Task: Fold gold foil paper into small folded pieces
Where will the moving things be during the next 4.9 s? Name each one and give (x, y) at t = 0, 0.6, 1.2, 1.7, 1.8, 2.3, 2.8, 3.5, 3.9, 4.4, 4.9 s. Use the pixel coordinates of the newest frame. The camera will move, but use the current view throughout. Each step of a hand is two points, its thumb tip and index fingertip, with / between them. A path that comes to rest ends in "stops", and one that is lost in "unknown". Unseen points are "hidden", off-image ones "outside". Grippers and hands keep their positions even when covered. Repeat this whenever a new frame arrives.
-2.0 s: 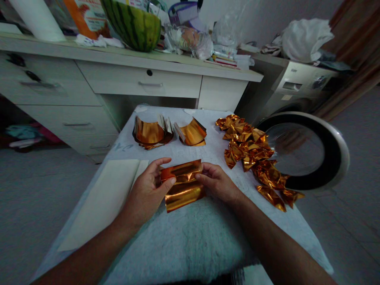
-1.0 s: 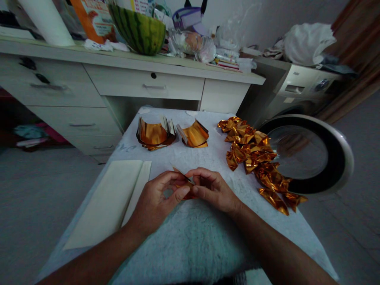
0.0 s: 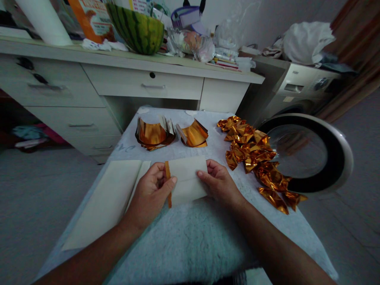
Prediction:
gold foil paper sheet with white backing: (186, 180) (190, 186) (192, 189) (195, 190) (195, 190) (194, 190) (188, 186) (190, 185) (188, 185) stops
left hand: (179, 177)/(175, 171) (177, 184)/(182, 186) (178, 195)/(195, 190) (182, 197)/(198, 187) (184, 197)/(198, 188) (184, 197)/(195, 189) (168, 204)/(186, 176) (181, 189)/(185, 178) (182, 187)/(184, 176) (181, 187)/(172, 175) (181, 188)/(178, 183)
right hand: (197, 172)/(198, 169) (203, 176)/(202, 176) (208, 177)/(202, 178) (214, 189)/(200, 186) (212, 191)/(199, 189) (205, 192)/(203, 196) (203, 183)/(201, 187) (201, 181)/(202, 182) (195, 183)/(197, 183) stops

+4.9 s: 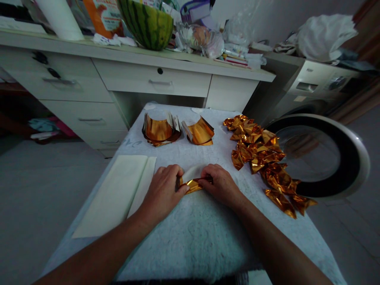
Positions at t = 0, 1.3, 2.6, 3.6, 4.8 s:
left hand: (185, 185)/(183, 180) (188, 181)/(183, 180) (179, 179)/(179, 165) (183, 180)/(178, 156) (183, 177)/(178, 156)
right hand: (200, 182)/(203, 182) (203, 174)/(209, 175) (204, 177)/(203, 169) (193, 180)/(195, 183) (194, 180)/(195, 185)

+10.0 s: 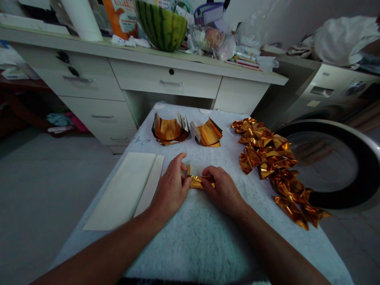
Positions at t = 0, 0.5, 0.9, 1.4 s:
left hand: (186, 179)/(186, 156) (185, 178)/(189, 170) (185, 178)/(189, 170) (187, 177)/(192, 175)

